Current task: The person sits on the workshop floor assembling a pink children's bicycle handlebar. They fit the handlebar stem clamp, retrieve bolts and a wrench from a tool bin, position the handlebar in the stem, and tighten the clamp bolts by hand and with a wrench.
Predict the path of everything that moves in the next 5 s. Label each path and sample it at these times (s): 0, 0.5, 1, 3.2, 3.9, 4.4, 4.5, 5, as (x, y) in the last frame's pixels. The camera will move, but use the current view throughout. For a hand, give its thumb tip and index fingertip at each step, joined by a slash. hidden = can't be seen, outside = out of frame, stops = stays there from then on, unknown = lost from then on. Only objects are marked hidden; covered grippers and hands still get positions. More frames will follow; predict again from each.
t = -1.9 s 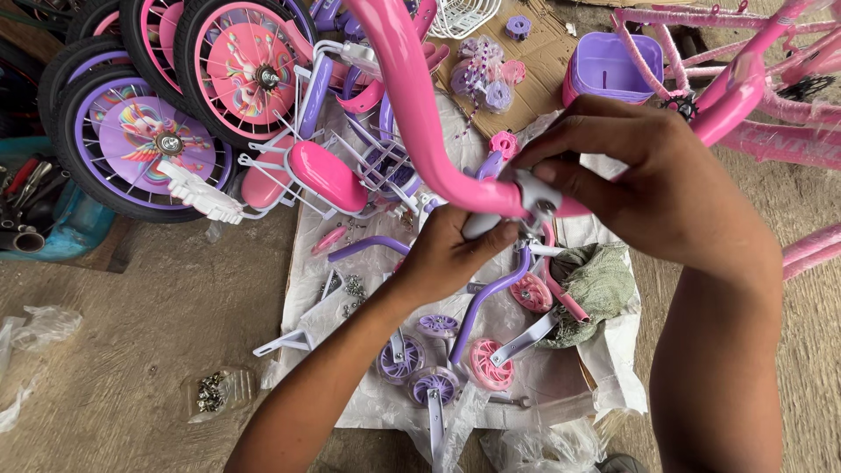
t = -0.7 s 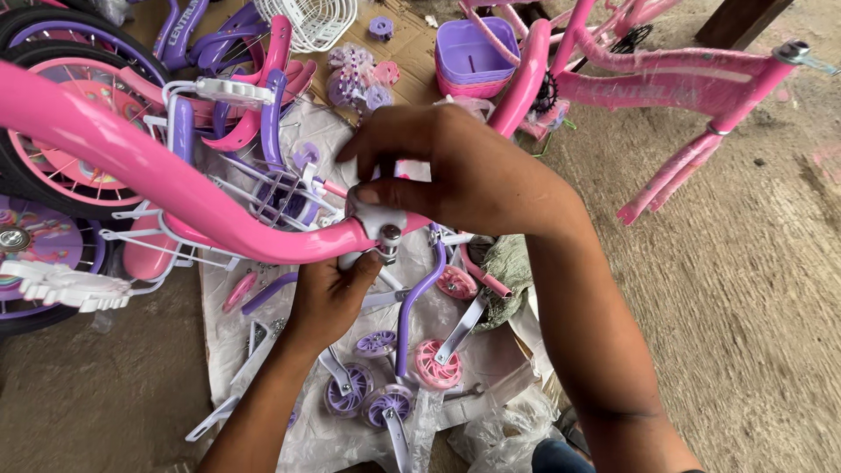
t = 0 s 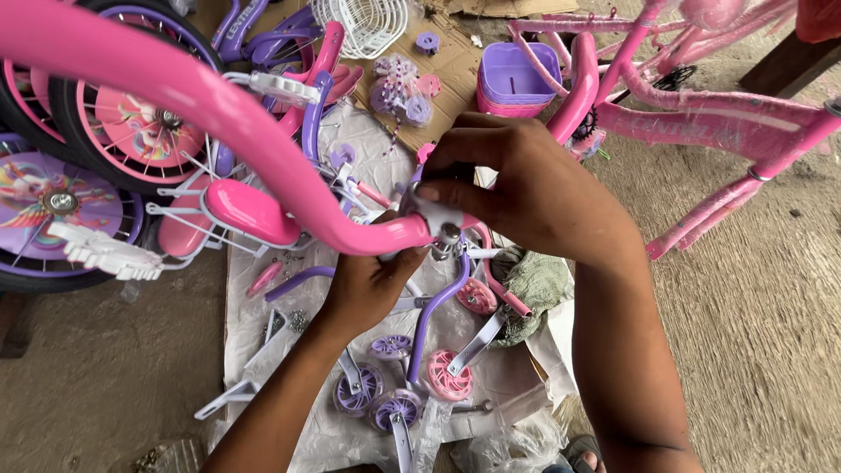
pink handlebar with grey stem: (410, 230) (454, 202) (454, 197) hidden (452, 211) (505, 297) (526, 332) (544, 403)
small steel wrench: (470, 409) (470, 409) (470, 409) hidden (630, 239) (677, 222) (621, 225) (655, 281)
left hand: (427, 243)/(429, 234) (457, 231)/(459, 218) (447, 220)/(451, 234) unknown
right hand: (435, 196)/(431, 170) (468, 178)/(460, 154) (464, 171)/(460, 150) (488, 408)/(480, 390) (629, 250)/(612, 242) (709, 182)/(667, 187) (654, 216)/(622, 231) (631, 343)/(609, 348)

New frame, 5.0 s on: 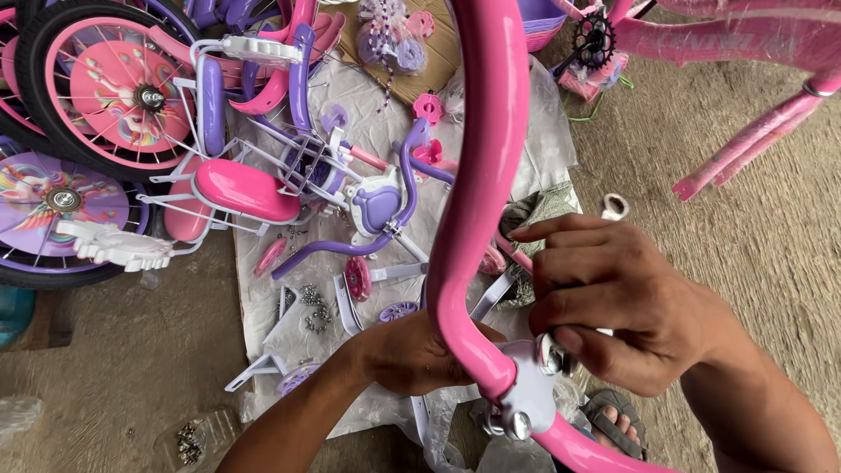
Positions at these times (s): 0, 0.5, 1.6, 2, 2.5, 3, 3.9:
pink handlebar with grey stem: (510, 381) (489, 389) (490, 367) (485, 276) (447, 179) (456, 159) (482, 183)
small steel wrench: (607, 243) (597, 232) (553, 234) (542, 234) (468, 259) (462, 213) (516, 232)
left hand: (488, 381)/(491, 380) (487, 393)/(505, 380) (475, 347)/(477, 328) (465, 287)/(476, 301) (423, 216)/(431, 248) (435, 216)/(463, 252) (481, 249)/(493, 272)
right hand: (565, 329)/(546, 334) (552, 341)/(541, 341) (556, 318)/(535, 313) (537, 243)/(518, 249) (522, 259)/(508, 237) (531, 213)/(530, 194) (540, 215)/(544, 199)

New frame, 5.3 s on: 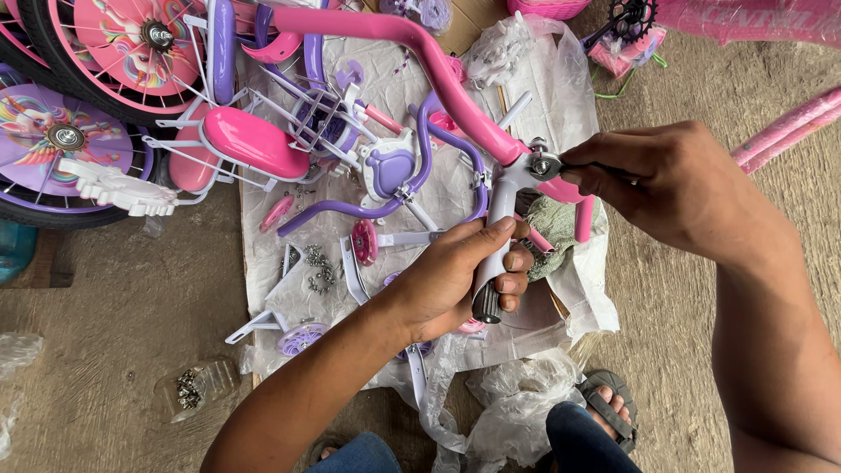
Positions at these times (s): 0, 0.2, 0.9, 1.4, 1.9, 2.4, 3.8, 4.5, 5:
pink handlebar with grey stem: (513, 158) (513, 158) (512, 164) (511, 167) (500, 148) (497, 148) (495, 134) (533, 276) (536, 277)
small steel wrench: (585, 169) (585, 169) (582, 168) (582, 167) (561, 160) (560, 159) (666, 160) (566, 224) (568, 242)
left hand: (505, 220)/(521, 234) (506, 218)/(521, 232) (506, 221)/(520, 234) (505, 221)/(521, 235) (498, 208)/(516, 223) (496, 207)/(511, 222) (460, 217)/(460, 218) (480, 299)/(475, 283) (472, 298)/(473, 271)
right hand: (578, 178)/(567, 163) (580, 180)/(564, 165) (583, 180)/(568, 161) (577, 180)/(564, 161) (550, 173)/(551, 163) (546, 174)/(548, 162) (657, 185)/(643, 154) (598, 247)/(569, 209) (569, 267)/(564, 230)

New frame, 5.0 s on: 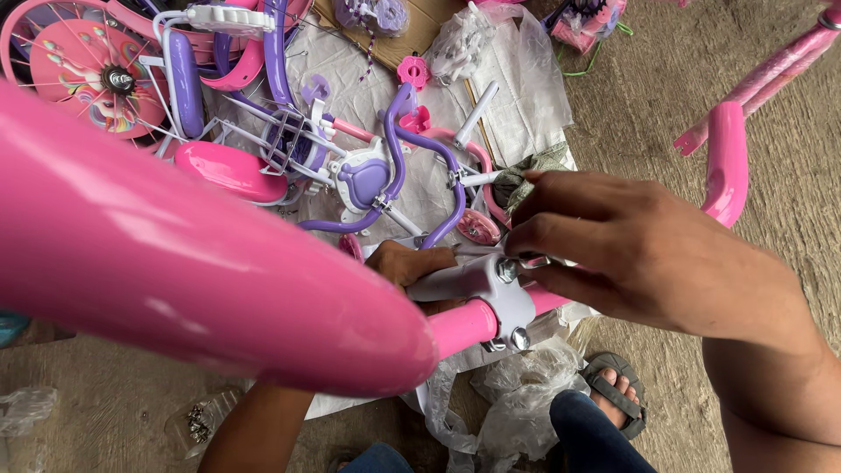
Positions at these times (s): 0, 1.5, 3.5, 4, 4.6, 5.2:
pink handlebar with grey stem: (484, 315) (451, 241) (346, 251) (101, 390) hidden hidden
small steel wrench: (528, 260) (504, 218) hidden hidden hidden hidden
left hand: (452, 315)/(449, 288) (446, 273)/(438, 254) outside outside outside outside
right hand: (533, 285)/(522, 249) (525, 245)/(492, 197) (422, 323)/(426, 305) (38, 350)/(29, 322) outside outside

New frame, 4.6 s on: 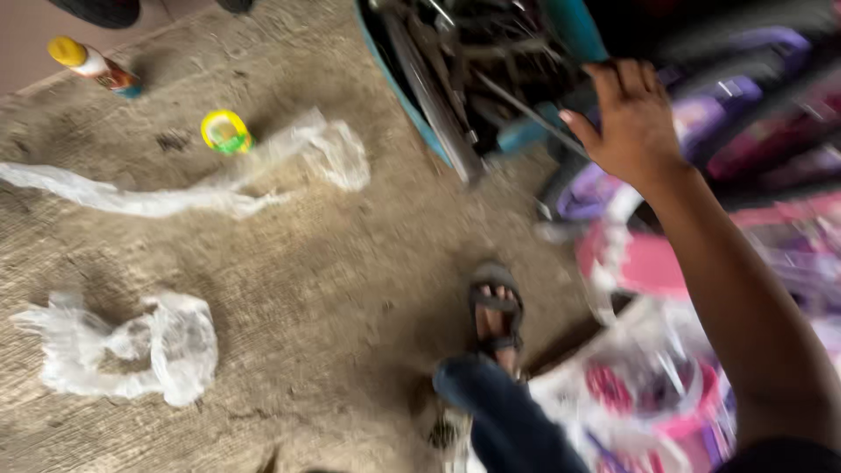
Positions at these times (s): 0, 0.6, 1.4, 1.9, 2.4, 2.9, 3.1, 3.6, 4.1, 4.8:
bunch of long steel tools with perforated tube: (427, 92) (427, 92) (427, 92) (421, 77) (415, 67) (418, 60) (407, 56) outside outside outside
left hand: (326, 420)/(275, 389) (323, 273)/(272, 279) (389, 68)/(362, 41) (395, 43)/(360, 31) (378, 60)/(365, 39) (393, 88)/(366, 68) (365, 130)/(397, 147) (426, 112)/(442, 131) (595, 44)/(578, 69) (567, 99)/(534, 132)
right hand: (561, 118)/(585, 74) (537, 140)/(550, 121) (530, 162)/(540, 141) (453, 144)/(515, 97) (416, 124)/(458, 124) (424, 148)/(444, 116) (405, 139)/(428, 103) (447, 121)/(468, 73) (595, 54)/(585, 32) (483, 120)/(489, 91)

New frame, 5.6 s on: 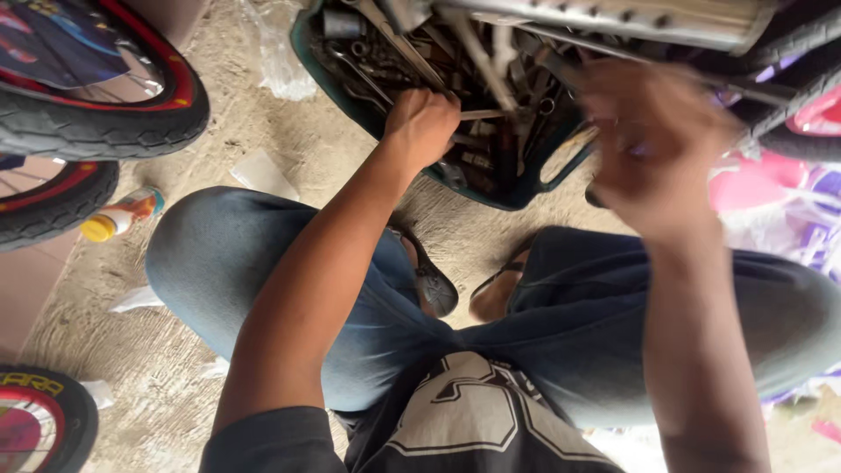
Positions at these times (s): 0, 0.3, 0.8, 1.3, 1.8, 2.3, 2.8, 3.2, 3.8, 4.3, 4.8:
left hand: (450, 139)/(445, 99) (457, 115)/(444, 107) (469, 59)/(463, 44) unknown
right hand: (632, 101)/(623, 85) (583, 109)/(590, 75) (547, 148)/(555, 143) (527, 154)/(529, 139) (525, 149)/(523, 134) (520, 151)/(522, 136) (512, 148)/(522, 148) stops

